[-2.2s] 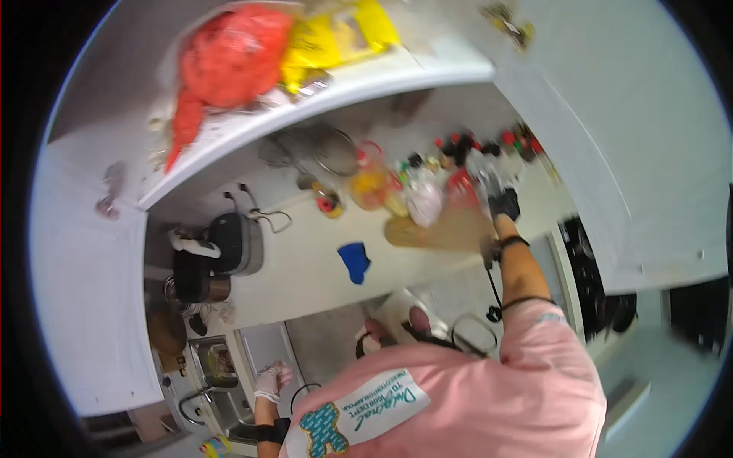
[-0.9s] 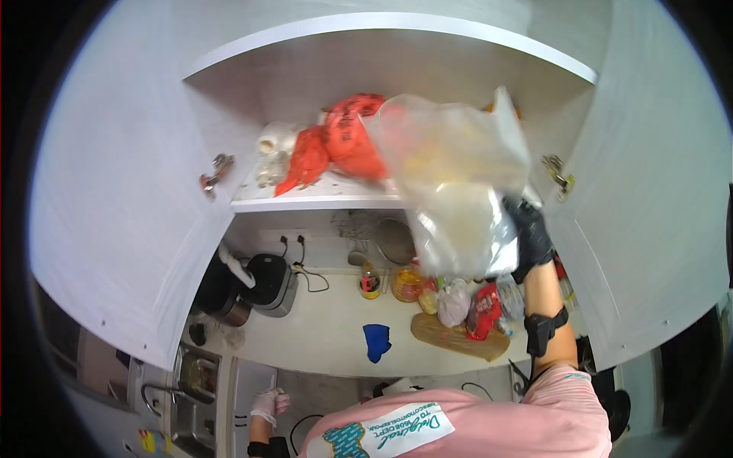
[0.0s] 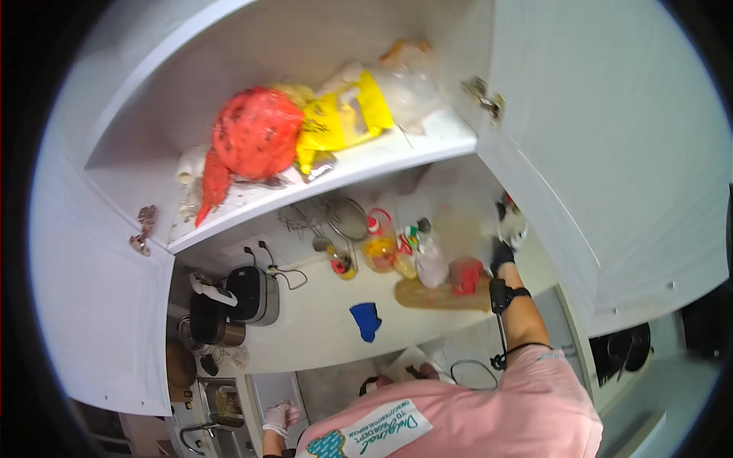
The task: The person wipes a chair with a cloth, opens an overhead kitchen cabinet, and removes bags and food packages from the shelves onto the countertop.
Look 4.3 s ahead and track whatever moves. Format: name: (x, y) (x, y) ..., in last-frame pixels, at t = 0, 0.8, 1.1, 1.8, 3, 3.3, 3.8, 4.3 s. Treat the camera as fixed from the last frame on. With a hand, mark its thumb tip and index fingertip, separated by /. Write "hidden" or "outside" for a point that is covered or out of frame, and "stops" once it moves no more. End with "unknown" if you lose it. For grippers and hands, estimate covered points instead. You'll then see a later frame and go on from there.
large clear plastic bag: (464, 229) (437, 237) stops
crumpled translucent plastic bag: (409, 92) (416, 78) (411, 60) (429, 281) (411, 238) stops
orange spice packet: (407, 50) (407, 50) (407, 50) (407, 50) (395, 64) (384, 43) (242, 288) (253, 335)
left hand: (285, 399)/(289, 399) (281, 400)/(284, 400) (279, 406)/(283, 407) (292, 377)/(297, 380) (288, 413)/(293, 413) (289, 415)/(293, 417) (243, 289)/(273, 265) (240, 307)/(249, 288)
right hand: (492, 242)/(497, 238) (395, 123)/(405, 101) (428, 69)/(427, 68) (454, 278)/(452, 272) (407, 54)/(416, 27) (403, 39)/(405, 27) (281, 271)/(259, 264) (301, 336)/(279, 325)

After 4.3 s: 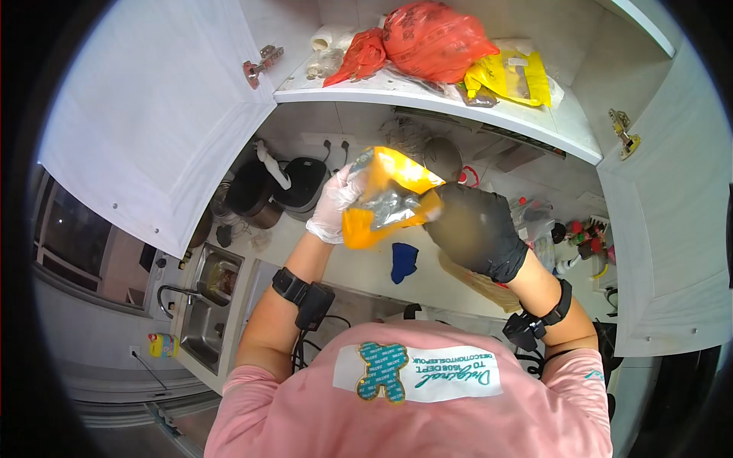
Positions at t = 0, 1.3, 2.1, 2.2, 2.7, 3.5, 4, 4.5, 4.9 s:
orange spice packet: (387, 197) (385, 259) (388, 237) (390, 233) (403, 231) (412, 185) (391, 172) (394, 197) (414, 194)
left hand: (366, 170)/(379, 159) (363, 193)/(395, 198) (389, 208)/(399, 190) (393, 208)/(403, 188) (390, 207)/(402, 189) (348, 191)/(395, 194) (363, 204)/(379, 200) (380, 209)/(420, 231) (369, 213)/(379, 206)
right hand: (437, 221)/(429, 198) (418, 277)/(405, 260) (430, 248)/(425, 221) (430, 245)/(428, 219) (437, 245)/(436, 213) (450, 167)/(441, 159) (462, 158)/(448, 134) (417, 179)/(419, 171) (430, 170)/(435, 168)

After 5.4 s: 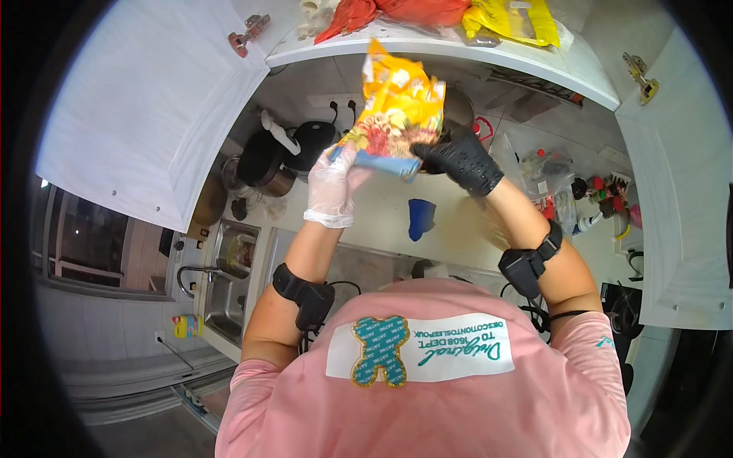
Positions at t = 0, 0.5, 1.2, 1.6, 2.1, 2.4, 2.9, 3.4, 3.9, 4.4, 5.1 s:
orange spice packet: (397, 114) (392, 114) (438, 96) (410, 94) (415, 107) (437, 134) (446, 132) (448, 126) (442, 137) (408, 119) (396, 106)
left hand: (349, 141)/(351, 137) (340, 137)/(345, 136) (379, 125)/(396, 127) (373, 133)/(378, 131) (365, 145)/(368, 146) (380, 157)/(384, 161) (383, 155)/(384, 153) (381, 154)/(383, 157) (394, 145)/(391, 149) (361, 126)/(367, 132) (350, 121)/(357, 121)
right hand: (413, 144)/(420, 130) (429, 138)/(423, 120) (469, 107)/(433, 100) (447, 117)/(438, 111) (476, 102)/(482, 81) (482, 92)/(473, 72) (496, 85)/(498, 72) (469, 130)/(464, 125) (470, 139)/(466, 133) (454, 141)/(452, 146) (452, 164)/(451, 128)

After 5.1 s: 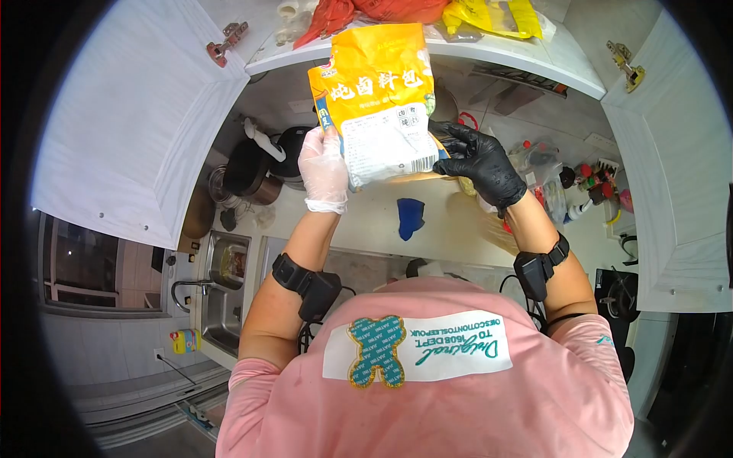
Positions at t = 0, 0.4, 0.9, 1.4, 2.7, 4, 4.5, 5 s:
orange spice packet: (378, 108) (370, 107) (371, 98) (370, 94) (432, 111) (431, 123) (433, 124) (435, 145)
left hand: (332, 125)/(339, 125) (326, 125)/(333, 124) (329, 129)/(335, 123) (325, 128)/(332, 121) (380, 128)/(388, 126) (382, 145)/(389, 143) (382, 150)/(388, 147) (384, 177)/(388, 164)
right hand: (439, 164)/(435, 126) (442, 157)/(437, 138) (454, 143)/(456, 126) (454, 145)/(455, 129) (473, 105)/(445, 102) (467, 124)/(449, 118) (463, 138)/(452, 128) (470, 114)/(461, 111)

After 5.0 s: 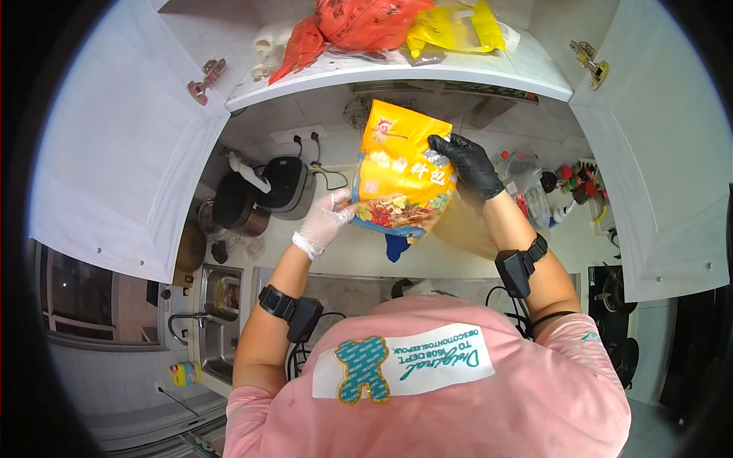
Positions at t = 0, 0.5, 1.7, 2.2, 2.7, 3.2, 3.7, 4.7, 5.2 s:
orange spice packet: (403, 172) (393, 185) (393, 208) (294, 350) (215, 339) (221, 314) (228, 290) stops
left hand: (361, 205)/(364, 192) (363, 167)/(371, 168) (339, 253)/(330, 256) (295, 378)/(293, 378) (208, 338)/(208, 334) (233, 260)/(233, 257) (395, 213)/(388, 204) unknown
right hand: (436, 137)/(428, 134) (414, 158)/(416, 144) (371, 221)/(366, 205) (362, 234)/(357, 229) (383, 216)/(378, 211) (427, 207)/(421, 200) (410, 223)/(407, 222) (449, 146)/(441, 142) (453, 109)/(445, 108)

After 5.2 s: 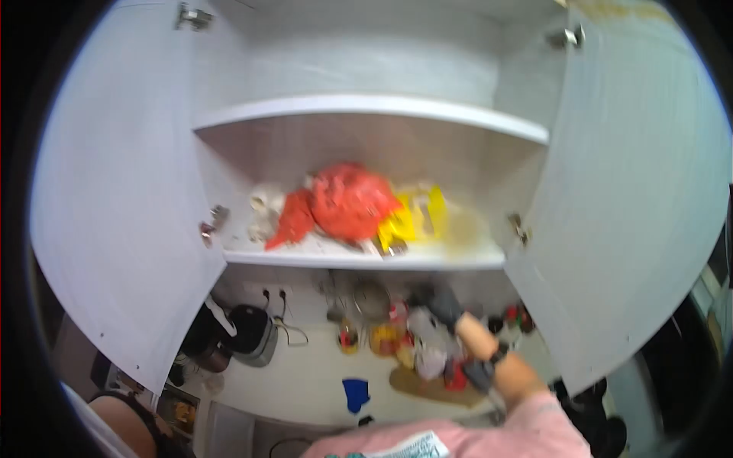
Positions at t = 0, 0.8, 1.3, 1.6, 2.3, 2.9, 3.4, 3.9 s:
yellow grain bag with clear window: (413, 218) (425, 197) (450, 171) (460, 207) (375, 288) (358, 297) (367, 350) (480, 329)
left hand: (162, 371)/(58, 287) (320, 282)/(308, 234) (417, 253)/(394, 213) (403, 257)/(414, 239) (325, 311)/(327, 305) (307, 320)/(305, 311) (318, 355)/(316, 353) (321, 386)/(320, 386)
right hand: (414, 293)/(408, 292) (454, 185)/(454, 186) (481, 157)/(476, 152) (487, 225)/(486, 209) (447, 296)/(445, 292) (418, 328)/(416, 317) (415, 352)/(410, 345) (482, 349)/(483, 348)

